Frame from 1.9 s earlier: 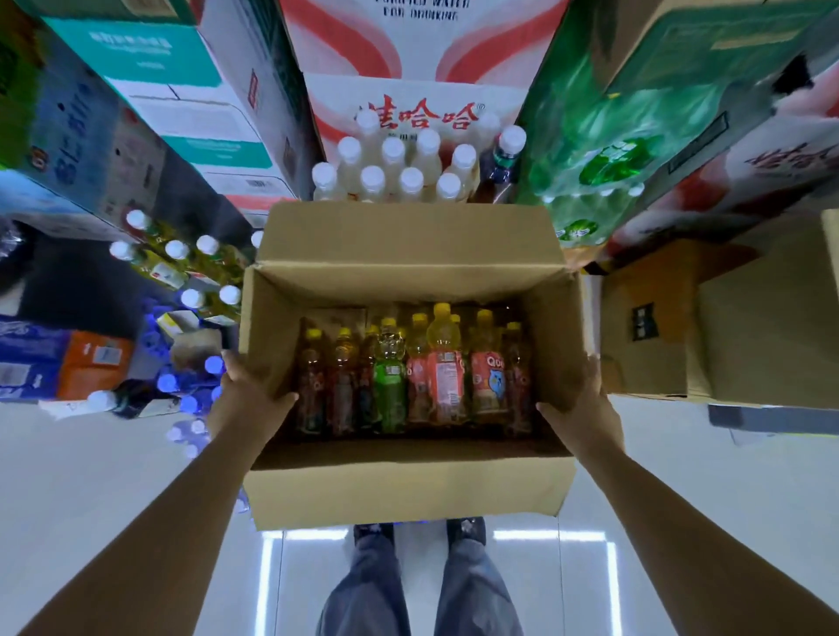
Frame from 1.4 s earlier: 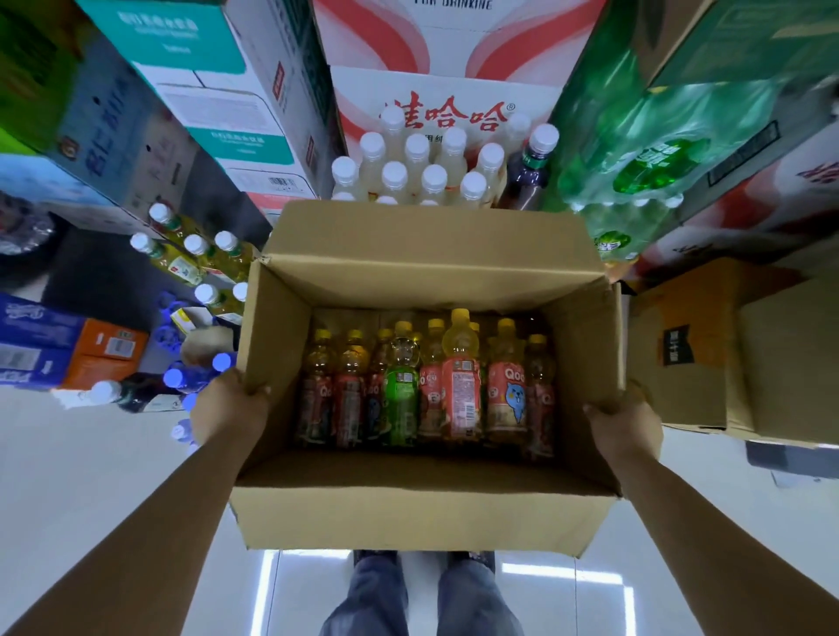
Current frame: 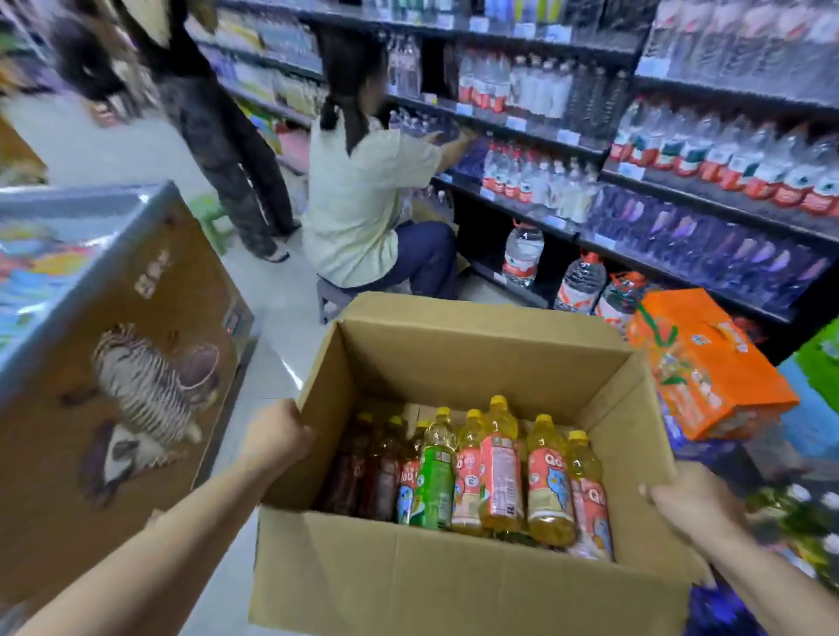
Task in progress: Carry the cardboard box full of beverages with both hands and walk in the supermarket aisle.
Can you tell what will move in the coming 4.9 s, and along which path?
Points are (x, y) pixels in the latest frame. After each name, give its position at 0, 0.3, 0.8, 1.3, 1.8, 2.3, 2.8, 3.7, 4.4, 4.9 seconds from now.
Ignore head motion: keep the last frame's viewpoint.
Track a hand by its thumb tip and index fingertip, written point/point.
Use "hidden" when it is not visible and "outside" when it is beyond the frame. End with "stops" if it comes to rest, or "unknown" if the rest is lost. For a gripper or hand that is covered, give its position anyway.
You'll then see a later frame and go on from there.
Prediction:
open cardboard box: (478, 475) (365, 364) (266, 219) (220, 137) (200, 105) (173, 108) (150, 119) (63, 107) (40, 68) (33, 52)
left hand: (306, 429)/(296, 426) (202, 369)/(195, 367) (129, 240)/(121, 238) (114, 136)/(106, 134) (120, 106)/(110, 104) (99, 113)/(91, 110) (89, 133)/(81, 129) (0, 113)/outside outside outside
right hand: (639, 495)/(652, 501) (487, 337)/(496, 335) (354, 183)/(359, 180) (293, 111)/(300, 109) (263, 84)/(271, 82) (230, 88)/(235, 86) (196, 100)/(202, 100) (110, 96)/(114, 98) (81, 60)/(84, 60) (68, 44)/(69, 42)

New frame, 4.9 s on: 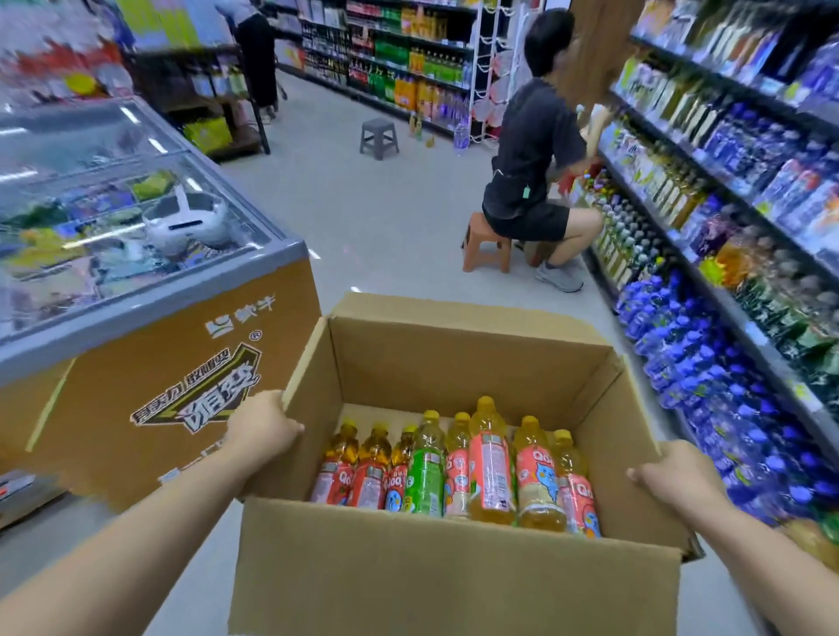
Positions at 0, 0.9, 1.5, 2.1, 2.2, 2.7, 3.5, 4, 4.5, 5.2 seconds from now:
open cardboard box: (461, 472) (437, 194) (420, 138) (414, 99) (414, 95) (413, 78) (396, 63) (390, 56) (382, 69) (376, 112)
left hand: (305, 420)/(288, 406) (374, 144)/(369, 139) (376, 95)/(373, 93) (378, 63)/(376, 64) (379, 59)/(376, 59) (382, 45)/(379, 45) (374, 35)/(372, 34) (369, 29)/(367, 28) (361, 44)/(359, 43) (357, 89)/(356, 89)
right hand: (628, 475)/(641, 477) (499, 151)/(501, 149) (464, 100)/(468, 101) (447, 67)/(448, 62) (446, 64)/(448, 62) (440, 49)/(442, 49) (423, 37)/(425, 38) (417, 31)/(420, 32) (404, 48)/(407, 50) (397, 94)/(398, 95)

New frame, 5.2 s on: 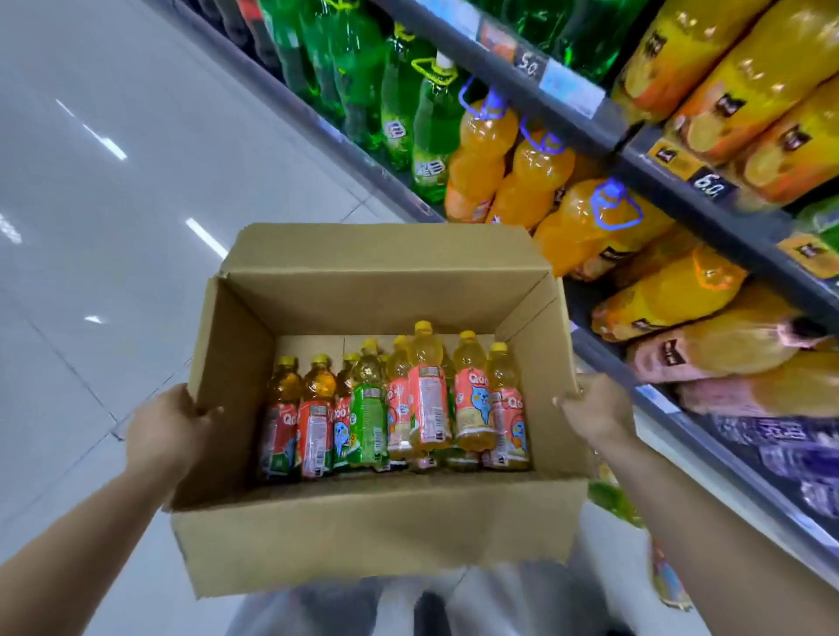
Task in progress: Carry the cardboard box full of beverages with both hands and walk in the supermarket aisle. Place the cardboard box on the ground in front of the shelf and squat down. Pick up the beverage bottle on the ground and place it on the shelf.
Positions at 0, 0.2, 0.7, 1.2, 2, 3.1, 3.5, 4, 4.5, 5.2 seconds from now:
open cardboard box: (384, 407) (398, 400) (434, 410) (438, 423) (463, 410) (463, 410) (463, 410) (463, 410) (463, 410) hidden
pink-label Qoo juice bottle: (585, 468) (585, 468) (585, 468) (585, 468) (585, 468) (577, 465) (573, 465) (707, 518) outside hidden
green-label Qoo juice bottle: (613, 498) (613, 498) (613, 498) (613, 498) (613, 498) (613, 498) (622, 501) (795, 581) outside hidden
left hand: (215, 404)/(204, 407) (257, 405)/(247, 407) (311, 414)/(302, 415) (343, 411)/(299, 392) (667, 604)/(640, 538) (616, 496)/(585, 465) (608, 484)/(583, 460) (762, 564)/(744, 525) unknown
right hand: (554, 396)/(559, 395) (544, 389)/(547, 395) (557, 393)/(560, 394) (559, 407)/(567, 387) outside/(825, 605) (637, 535)/(663, 508) (624, 520)/(644, 498) (811, 609)/outside unknown

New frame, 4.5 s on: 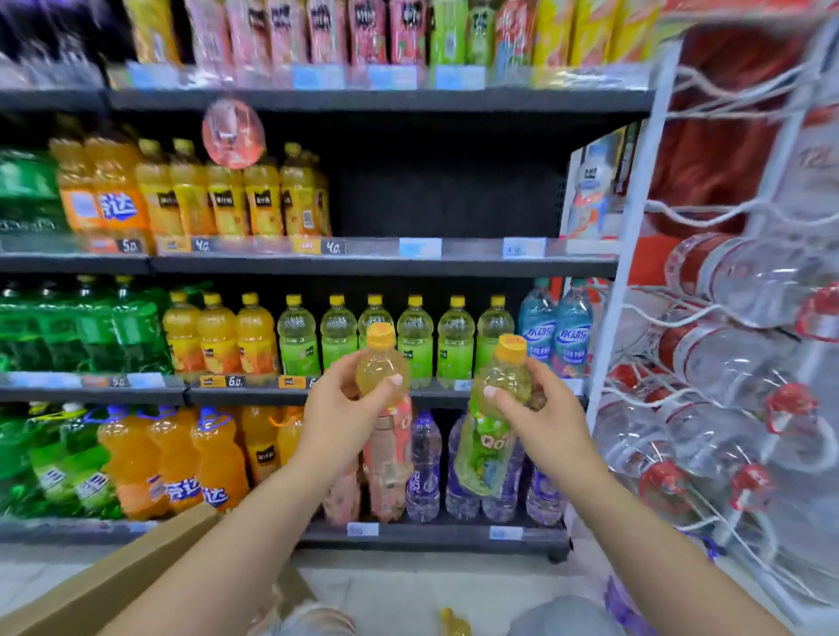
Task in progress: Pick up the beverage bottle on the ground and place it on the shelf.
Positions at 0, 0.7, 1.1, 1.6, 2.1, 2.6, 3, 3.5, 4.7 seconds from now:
pink-label Qoo juice bottle: (384, 409) (401, 314) (391, 265) (332, 204) (406, 164) (427, 188) (448, 204) (447, 203) (470, 204)
green-label Qoo juice bottle: (493, 417) (520, 352) (514, 299) (467, 186) (513, 183) (510, 207) (511, 209) (517, 209) (547, 214)
left hand: (399, 376)/(374, 346) (414, 275)/(405, 254) (397, 237)/(390, 217) (334, 173)/(317, 156) (411, 144)/(399, 125) (431, 166)/(424, 152) (454, 163)/(447, 166) (462, 211)/(444, 202) (476, 215)/(455, 202)
right hand: (481, 385)/(504, 354) (509, 311)/(535, 274) (507, 258)/(528, 230) (456, 141)/(462, 127) (495, 151)/(505, 140) (498, 168)/(514, 161) (505, 168)/(526, 162) (494, 216)/(522, 183) (494, 211)/(515, 180)

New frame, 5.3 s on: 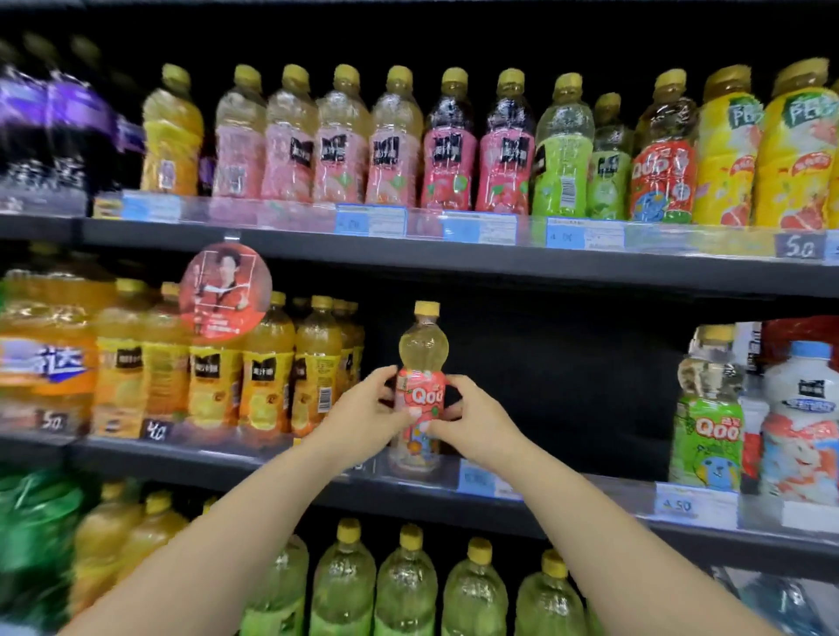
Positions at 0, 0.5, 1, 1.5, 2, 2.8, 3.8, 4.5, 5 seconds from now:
pink-label Qoo juice bottle: (421, 391) (367, 379) (360, 381) stops
pink-label Qoo juice bottle: hidden hidden outside outside outside outside (785, 384) (626, 410) (649, 419)
left hand: (419, 408)/(402, 363) (355, 414)/(340, 367) outside outside outside outside (547, 455)/(521, 413) (520, 502)/(500, 471) (509, 511)/(495, 448)
right hand: (420, 425)/(434, 380) (353, 410)/(383, 367) outside outside outside outside (678, 431)/(729, 392) (595, 435)/(628, 400) (598, 454)/(627, 406)

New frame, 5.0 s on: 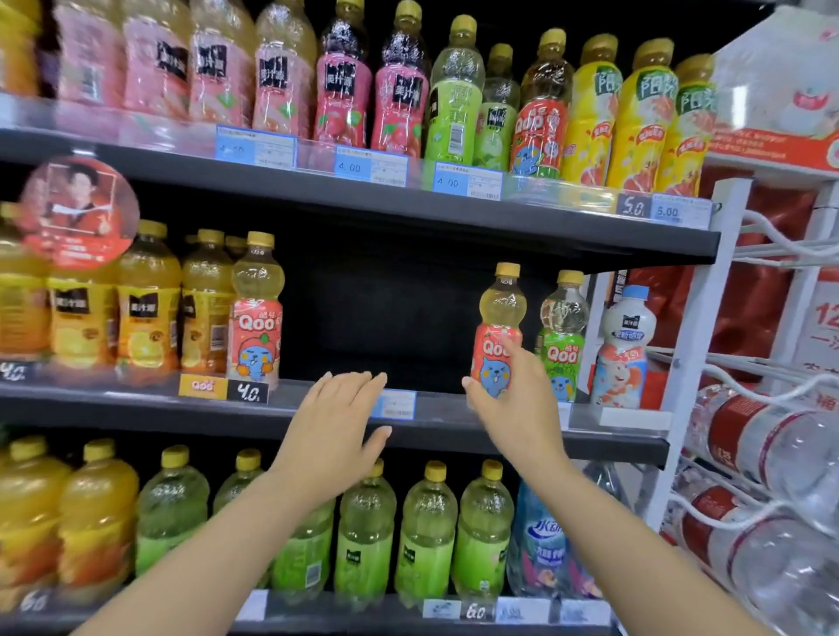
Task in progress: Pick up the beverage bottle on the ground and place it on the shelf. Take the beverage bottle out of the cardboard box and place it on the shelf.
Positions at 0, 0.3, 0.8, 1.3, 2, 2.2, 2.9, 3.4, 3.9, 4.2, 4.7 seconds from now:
pink-label Qoo juice bottle: (497, 341) (488, 373) stops
pink-label Qoo juice bottle: hidden hidden outside outside outside outside outside outside (174, 335) (266, 288) (305, 294)
pink-label Qoo juice bottle: hidden hidden outside outside outside outside outside outside (484, 375) (466, 286) (437, 332)
left hand: (391, 427)/(383, 377) (162, 617)/(158, 543) unknown
right hand: (466, 376)/(495, 337) (273, 518)/(297, 456) outside outside outside outside outside outside (410, 436)/(514, 317) (424, 335)/(489, 268) (411, 362)/(464, 314)

